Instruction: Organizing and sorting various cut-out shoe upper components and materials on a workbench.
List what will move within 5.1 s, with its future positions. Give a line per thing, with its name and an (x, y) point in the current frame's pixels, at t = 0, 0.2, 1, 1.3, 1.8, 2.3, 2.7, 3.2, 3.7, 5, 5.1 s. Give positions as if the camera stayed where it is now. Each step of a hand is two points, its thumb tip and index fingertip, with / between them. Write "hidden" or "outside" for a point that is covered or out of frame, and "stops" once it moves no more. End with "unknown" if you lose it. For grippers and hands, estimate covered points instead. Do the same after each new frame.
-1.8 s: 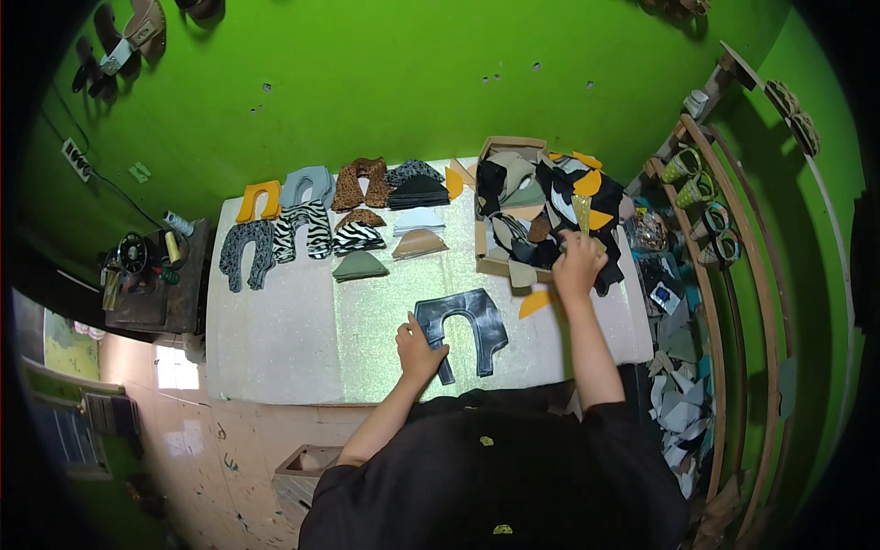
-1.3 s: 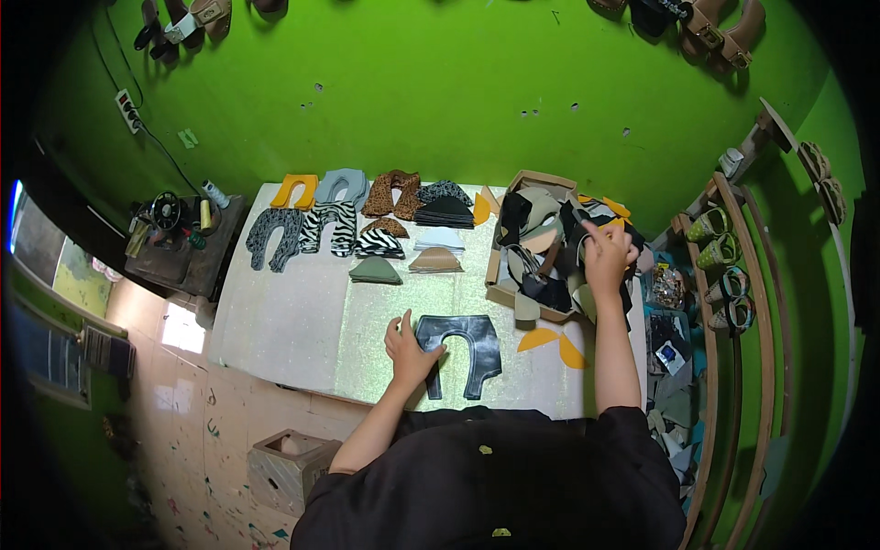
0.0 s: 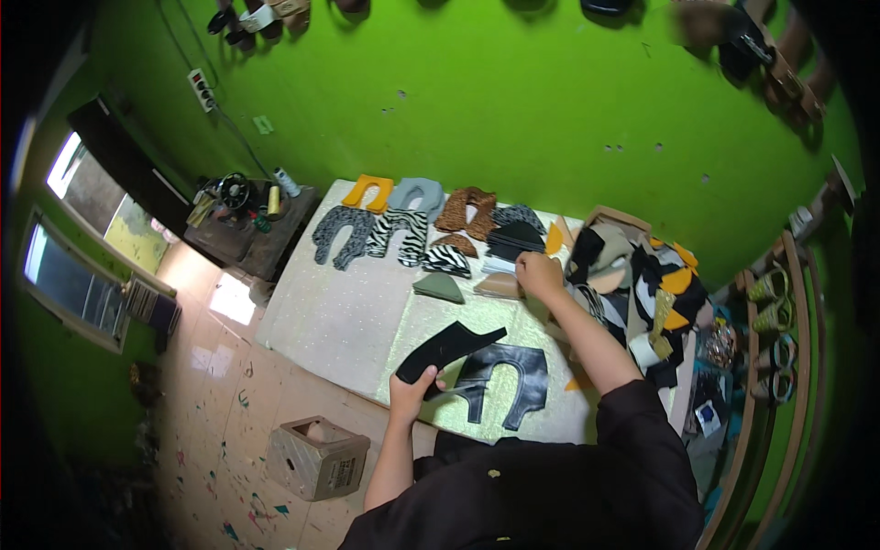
black U-shaped shoe upper: (448, 344) (440, 352) (490, 345) (493, 342) (494, 352) (493, 351) (496, 352) (497, 358) (504, 358) (510, 355) (511, 354)
small brown leopard-print half-round piece: (520, 268) (514, 262) (512, 252) (505, 242) (467, 234) (453, 246) stops
left hand: (435, 368)/(435, 364) (430, 376)/(429, 371) (474, 366)/(473, 361) (480, 364)/(481, 361) (484, 370)/(484, 366) (481, 372)/(473, 363) (483, 372)/(474, 362) (476, 368)/(474, 360) (485, 361)/(484, 352) (484, 357)/(476, 327) (486, 360)/(478, 328)
right hand: (520, 269)/(522, 266) (518, 261)/(521, 261) (524, 250)/(522, 247) (515, 246)/(522, 228) (473, 229)/(469, 221) (455, 243)/(456, 233) (457, 234)/(463, 227) (528, 340)/(525, 314) (552, 380)/(547, 370) (530, 379)/(542, 364) (530, 381)/(542, 361)

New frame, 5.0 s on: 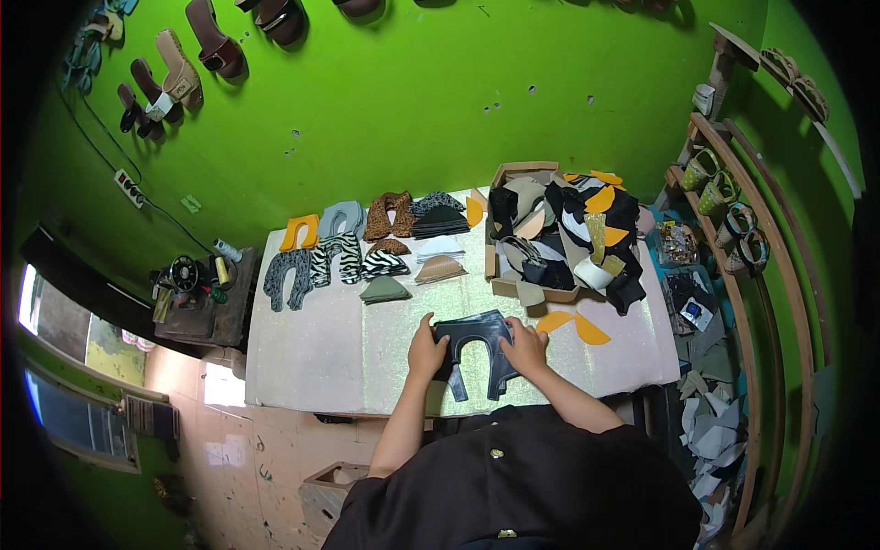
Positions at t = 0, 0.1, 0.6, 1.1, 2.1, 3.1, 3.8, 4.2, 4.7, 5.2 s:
black U-shaped shoe upper: hidden hidden hidden hidden hidden (541, 239) (540, 168) (466, 318) (458, 370) (437, 365)
left hand: (449, 339)/(431, 316) (452, 342)/(433, 316) (463, 352)/(441, 327) (465, 346)/(448, 317) (456, 361)/(432, 342) (456, 349)/(448, 331) (462, 321)/(458, 306) (446, 315)/(452, 305) (442, 385)/(439, 378) (424, 393)/(411, 376)
right hand: (500, 344)/(506, 326) (501, 346)/(505, 324) (488, 361)/(490, 326) (480, 347)/(475, 312) (496, 349)/(508, 323) (544, 235)/(549, 233) (603, 184)/(605, 181) (501, 338)/(500, 327) (498, 361)/(492, 316) (492, 362)/(491, 364)

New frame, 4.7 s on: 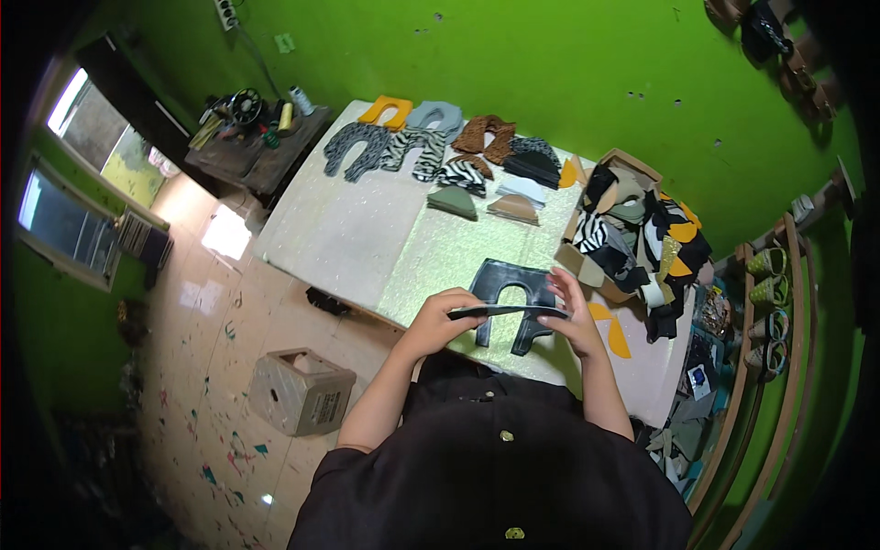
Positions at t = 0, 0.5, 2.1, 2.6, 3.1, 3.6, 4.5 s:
black U-shaped shoe upper: (506, 311) (484, 296) (512, 277) (514, 277) (522, 277) (495, 275) (495, 275)
left hand: (482, 319)/(481, 311) (456, 318)/(450, 296) (478, 293)/(471, 276) (494, 298)/(482, 266) (495, 288)/(489, 267) (566, 294)/(577, 263) (553, 289)/(566, 263)
right hand: (540, 322)/(553, 277) (529, 320)/(526, 322) (544, 301)/(552, 305) (522, 310)/(536, 285) (544, 303)/(552, 284) (632, 225)/(638, 214) (624, 238)/(626, 228)

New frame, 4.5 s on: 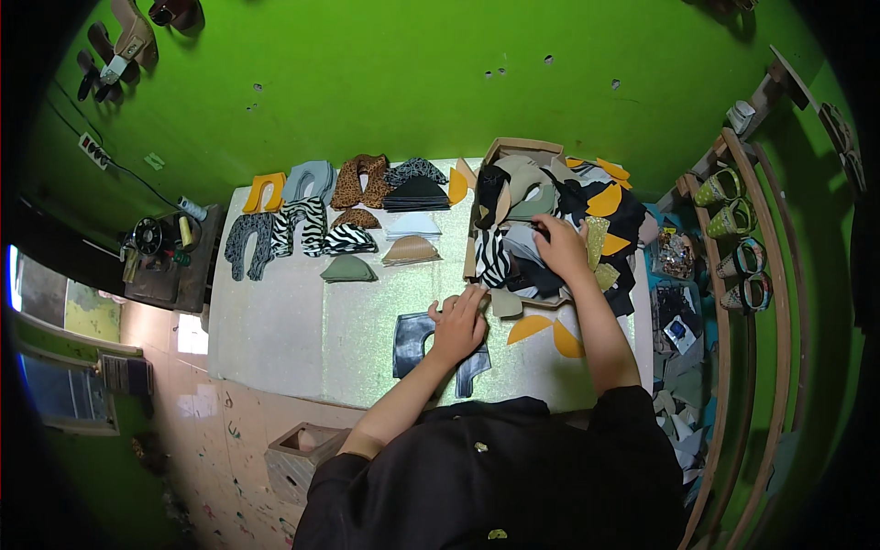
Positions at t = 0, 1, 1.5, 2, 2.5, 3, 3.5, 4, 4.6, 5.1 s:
black U-shaped shoe upper with grey backing: hidden hidden (509, 228) (510, 275) (519, 255) (530, 196) (527, 270) (399, 428) (405, 336) (395, 335)
white shoe upper piece: hidden hidden hidden hidden hidden (495, 208) (502, 219) (509, 230) stops
bunch of olive and beige cut-outs: (527, 190) (527, 190) (530, 187) (525, 213) (525, 213) hidden hidden hidden hidden hidden
left hand: (480, 319)/(482, 290) (488, 304)/(486, 285) (489, 306)/(487, 287) (487, 305)/(486, 285) (487, 302)/(486, 283) (473, 298)/(470, 274) (443, 297)/(460, 296) (399, 313)/(424, 310) (410, 356)/(408, 363) (416, 363)/(400, 371)
right hand: (539, 236)/(537, 225) (522, 248)/(519, 238) (549, 221)/(549, 216) (533, 296)/(533, 293) (541, 265)/(542, 257) (554, 200)/(554, 195) (573, 218)/(570, 217) (490, 344)/(492, 330) (475, 328)/(484, 307) (473, 318)/(484, 295)

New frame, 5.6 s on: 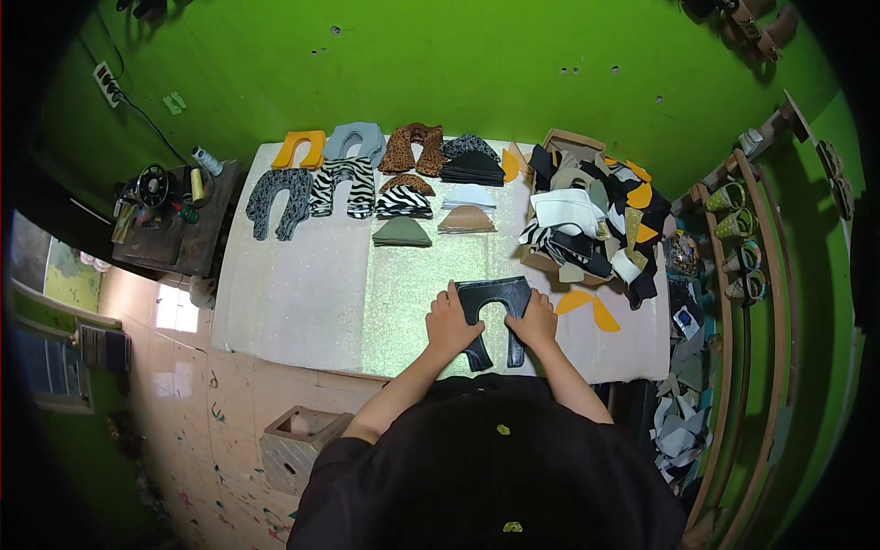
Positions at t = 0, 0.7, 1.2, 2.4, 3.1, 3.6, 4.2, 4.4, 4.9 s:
black U-shaped shoe upper with grey backing: (491, 291) (488, 273) (500, 309) (500, 309) hidden hidden hidden hidden hidden
black U-shaped shoe upper: (580, 252) (580, 252) (567, 241) (511, 223) (470, 272) (469, 274) (474, 272) (478, 274) (462, 271)
left hand: (482, 326)/(449, 284) (458, 300)/(445, 263) (456, 294)/(452, 271) (456, 266)/(462, 253) (440, 306)/(433, 301) (437, 312)/(427, 307) (448, 306)/(446, 283) (451, 309)/(450, 289) (456, 305)/(455, 283)
right hand: (508, 321)/(535, 292) (486, 306)/(517, 274) (562, 253)/(565, 238) (557, 255)/(554, 242) (500, 295)/(506, 273) (501, 295)/(504, 275) (495, 299)/(500, 276) (521, 269)/(516, 251) (559, 247)/(551, 232)

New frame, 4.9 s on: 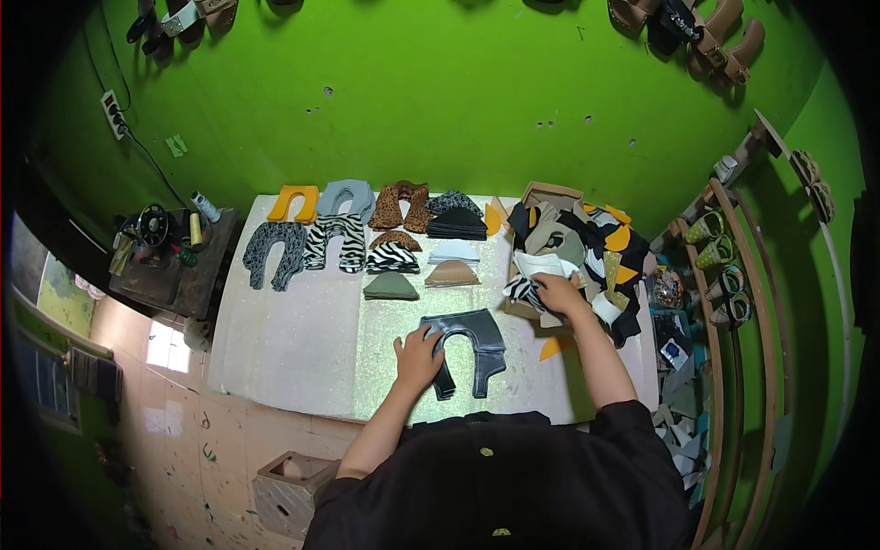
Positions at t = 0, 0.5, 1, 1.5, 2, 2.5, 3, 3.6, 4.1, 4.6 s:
black U-shaped shoe upper: hidden hidden hidden (562, 225) (561, 226) (557, 202) (575, 210) (533, 272) (434, 313) (461, 321)
black U-shaped shoe upper with pale edge: hidden hidden hidden hidden hidden (551, 214) (564, 256) (551, 274) stops
left hand: (443, 353)/(441, 333) (528, 304)/(529, 282) (532, 315)/(532, 302) (541, 316)/(543, 287) (550, 311)/(540, 290) (551, 310)/(542, 290) (536, 300)/(534, 277) (506, 289)/(487, 252) (403, 335)/(402, 326) (431, 342)/(421, 323)
right hand: (540, 293)/(533, 280) (550, 304)/(538, 300) (554, 256)/(565, 231) (558, 311)/(542, 304) (570, 250)/(575, 249) (564, 230)/(570, 229) (604, 233)/(607, 237) (565, 272)/(569, 264) (482, 333)/(480, 319) (493, 339)/(502, 337)

